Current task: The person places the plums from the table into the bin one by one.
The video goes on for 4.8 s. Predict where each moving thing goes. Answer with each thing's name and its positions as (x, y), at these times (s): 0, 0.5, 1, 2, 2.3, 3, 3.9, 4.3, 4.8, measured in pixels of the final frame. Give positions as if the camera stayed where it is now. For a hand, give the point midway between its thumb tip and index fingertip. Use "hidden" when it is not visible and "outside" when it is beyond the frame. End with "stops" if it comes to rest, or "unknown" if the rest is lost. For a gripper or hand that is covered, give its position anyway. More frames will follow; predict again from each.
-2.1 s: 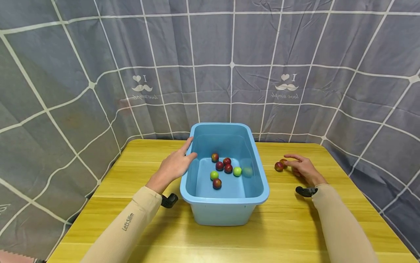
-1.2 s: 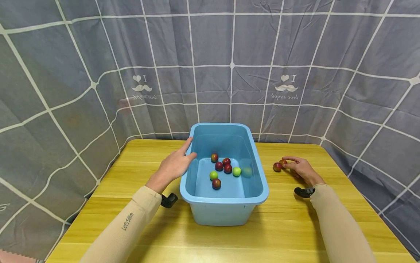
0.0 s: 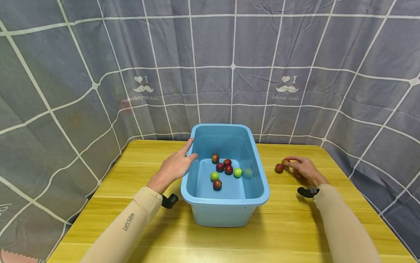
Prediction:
red and yellow-green plum: (285, 163) (286, 158) (285, 152) (274, 138) (268, 135) (246, 138) (220, 150) (217, 155) (221, 163)
right hand: (284, 162) (285, 157) (284, 152) (273, 137) (266, 135) (243, 139) (217, 153) (214, 158) (218, 162)

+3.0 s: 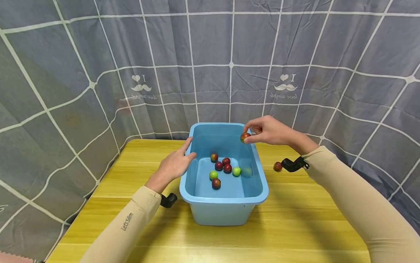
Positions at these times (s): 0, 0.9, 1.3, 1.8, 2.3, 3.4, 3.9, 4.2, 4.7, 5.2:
red and yellow-green plum: (245, 137) (219, 150) (216, 155) (220, 162) (226, 181) stops
right hand: (242, 138) (215, 153) (212, 157) (216, 161) (220, 156) (252, 142) (272, 141) (277, 143) (280, 148) (279, 153)

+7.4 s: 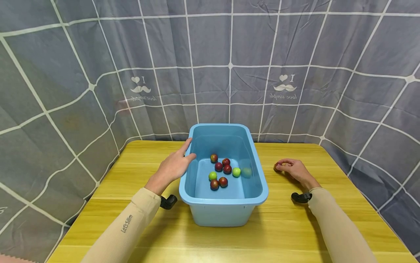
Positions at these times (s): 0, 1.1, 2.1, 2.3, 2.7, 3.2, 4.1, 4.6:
dark red plum: (278, 167) (277, 157) (270, 144) (267, 141) (263, 136) (251, 135) (225, 145) (218, 148)
right hand: (275, 166) (274, 157) (268, 143) (265, 141) (260, 136) (247, 136) (221, 147) (214, 152)

